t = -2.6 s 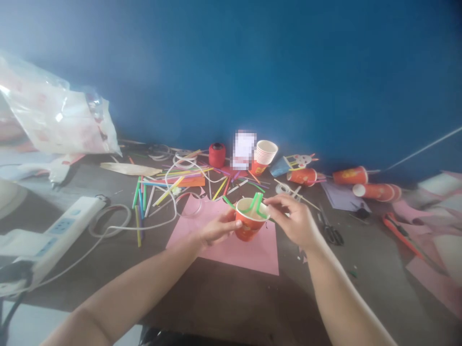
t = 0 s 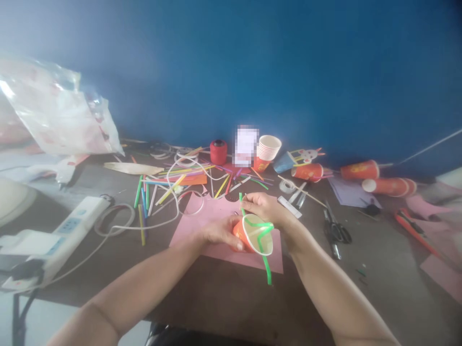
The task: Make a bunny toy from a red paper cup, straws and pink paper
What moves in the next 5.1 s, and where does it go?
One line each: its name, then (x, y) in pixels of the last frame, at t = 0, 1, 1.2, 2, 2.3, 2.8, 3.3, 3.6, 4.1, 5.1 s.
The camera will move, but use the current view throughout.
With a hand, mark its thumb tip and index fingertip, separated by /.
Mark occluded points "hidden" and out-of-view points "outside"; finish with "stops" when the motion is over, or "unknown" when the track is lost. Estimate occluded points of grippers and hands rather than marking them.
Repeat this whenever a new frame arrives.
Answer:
red paper cup with green straws: (251, 235) (239, 207) (239, 206) (237, 206) (241, 208) (242, 209) (225, 196) (223, 195) (227, 200) (244, 214)
round pink paper bunny face: hidden hidden hidden hidden hidden hidden (237, 208) (241, 206) (244, 204) (250, 195)
left hand: (242, 249)/(256, 232) (240, 217)/(240, 197) (241, 217)/(239, 196) (239, 213)/(239, 196) (243, 219)/(241, 196) (246, 218)/(245, 201) (218, 190)/(230, 190) (215, 189)/(230, 190) (230, 204)/(230, 192) (250, 226)/(248, 209)
right hand: (238, 205)/(245, 213) (259, 209)/(261, 213) (260, 206)/(260, 212) (260, 205)/(262, 213) (261, 194)/(254, 182) (252, 195)/(249, 199) (262, 192)/(258, 192) (239, 213)/(241, 205) (244, 205)/(244, 204) (247, 196)/(249, 192)

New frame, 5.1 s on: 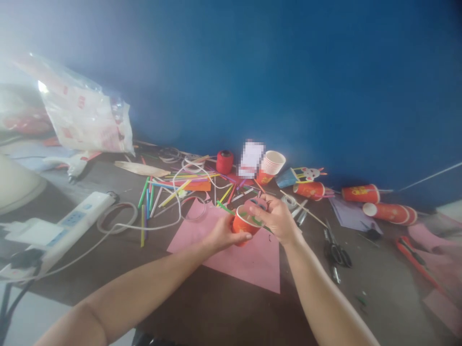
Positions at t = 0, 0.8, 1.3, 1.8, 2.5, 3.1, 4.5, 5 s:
red paper cup with green straws: (245, 225) (254, 232) (258, 235) (255, 234) (254, 221) (261, 214) (255, 212) (256, 209)
round pink paper bunny face: (254, 206) (262, 209) (270, 208) (267, 204) (263, 197) (267, 202) hidden (263, 182)
left hand: (251, 237)/(250, 220) (254, 217)/(261, 196) (264, 217)/(270, 201) (259, 210)/(252, 212) (260, 201)/(256, 203) (261, 205)/(262, 202) unknown
right hand: (251, 207)/(252, 203) (258, 210)/(258, 209) (263, 212)/(262, 208) (264, 203)/(271, 210) (288, 191)/(281, 191) (326, 189)/(317, 187) (261, 217)/(266, 196) (261, 215)/(267, 193)

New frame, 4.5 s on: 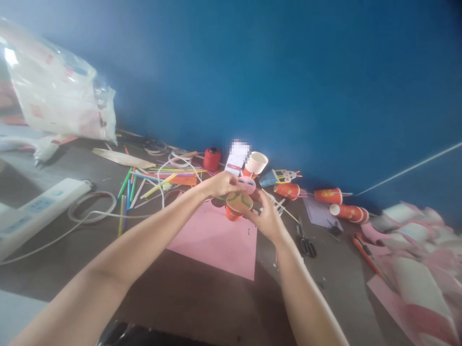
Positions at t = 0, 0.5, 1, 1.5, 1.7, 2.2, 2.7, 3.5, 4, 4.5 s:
red paper cup with green straws: (237, 206) (238, 203) (232, 199) (248, 195) stops
round pink paper bunny face: hidden (245, 176) (235, 188) (229, 204) (231, 214) (228, 207) (231, 213) (221, 197) (219, 191) (222, 197)
white glue stick: (271, 216) (271, 216) (271, 216) (271, 216) (269, 216) (262, 213) (252, 223) (229, 230) (220, 232) (246, 222)
right hand: (242, 210)/(248, 191) (242, 208)/(249, 189) (243, 208)/(247, 192) (275, 206)/(274, 200) (276, 214)/(275, 212) (262, 217)/(263, 212) (244, 222)/(245, 226) (230, 235)/(228, 231) (218, 234)/(218, 235) (240, 225)/(243, 219)

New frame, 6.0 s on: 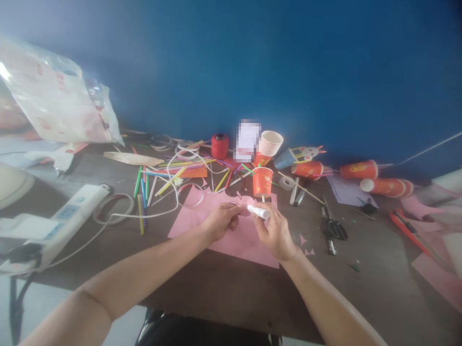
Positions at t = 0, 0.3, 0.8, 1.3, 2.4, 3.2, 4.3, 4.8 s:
round pink paper bunny face: (245, 206) (247, 208) (246, 209) (245, 205) (247, 209) (247, 210) (228, 186) (232, 187)
white glue stick: (258, 211) (258, 212) (261, 208) (266, 208) (259, 208) (260, 207) (241, 219) (237, 219)
left hand: (245, 205)/(244, 214) (247, 206)/(244, 218) (247, 206)/(244, 217) (244, 205)/(242, 213) (245, 206)/(245, 219) (246, 206)/(243, 218) (226, 189)/(226, 195) (226, 190)/(228, 204)
right hand: (255, 216)/(253, 207) (255, 216)/(253, 207) (256, 213)/(254, 206) (263, 211)/(262, 204) (256, 212)/(255, 206) (257, 212)/(255, 206) (242, 225)/(239, 218) (240, 226)/(238, 221)

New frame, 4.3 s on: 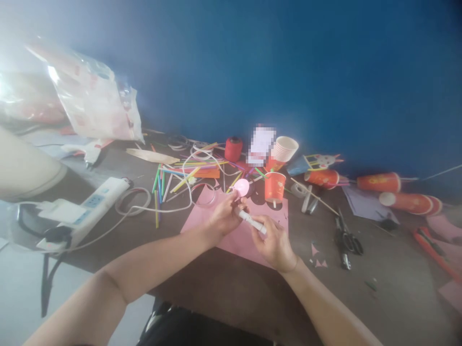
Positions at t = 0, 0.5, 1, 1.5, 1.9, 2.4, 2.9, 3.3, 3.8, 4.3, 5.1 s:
red paper cup with green straws: (274, 186) (274, 186) (274, 186) (274, 186) (274, 186) (274, 186) (274, 186) (274, 186) (270, 184) (269, 217) (271, 222)
round pink paper bunny face: (241, 187) (245, 188) (246, 190) (247, 191) (255, 212) (247, 211) (257, 208) (291, 179) (291, 180) (292, 190) (288, 194)
white glue stick: (252, 221) (248, 221) (253, 217) (305, 209) (306, 216) stops
right hand: (253, 227)/(251, 220) (251, 228)/(249, 223) (258, 223)/(257, 215) (298, 206)/(296, 200) (260, 207)/(249, 200) (259, 209)/(259, 207) (265, 205)/(266, 209) (296, 183)/(293, 183) (295, 184)/(292, 181) (300, 190)/(296, 187) (293, 195)/(292, 192)

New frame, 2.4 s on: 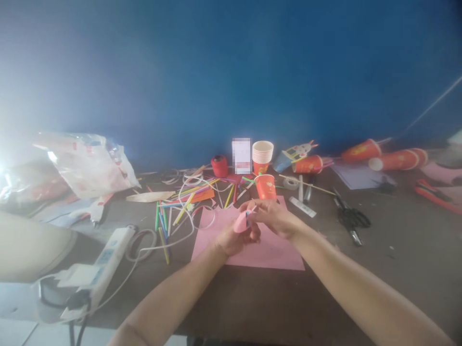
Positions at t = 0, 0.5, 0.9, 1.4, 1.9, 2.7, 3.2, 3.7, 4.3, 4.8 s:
red paper cup with green straws: (266, 187) (266, 187) (266, 187) (261, 189) (264, 220) (268, 225) (268, 224) (269, 225) (269, 224) (265, 221)
round pink paper bunny face: (242, 222) (252, 215) (274, 179) (276, 179) (274, 190) (273, 193) (272, 192) (273, 194) (274, 194) (266, 190)
left hand: (244, 215)/(250, 224) (247, 211)/(246, 216) (243, 202)/(241, 196) (267, 184)/(255, 181) (264, 229)/(257, 196) (269, 234)/(262, 202) (269, 233)/(260, 198) (269, 235)/(261, 199) (271, 234)/(268, 202) (269, 226)/(268, 210)
right hand: (249, 216)/(250, 215) (257, 211)/(260, 213) (279, 182)/(277, 181) (281, 182)/(278, 179) (280, 188)/(277, 186) (277, 193)/(276, 191) (270, 197)/(268, 186) (270, 198)/(265, 191) (268, 196)/(266, 197) (268, 191)/(264, 195)

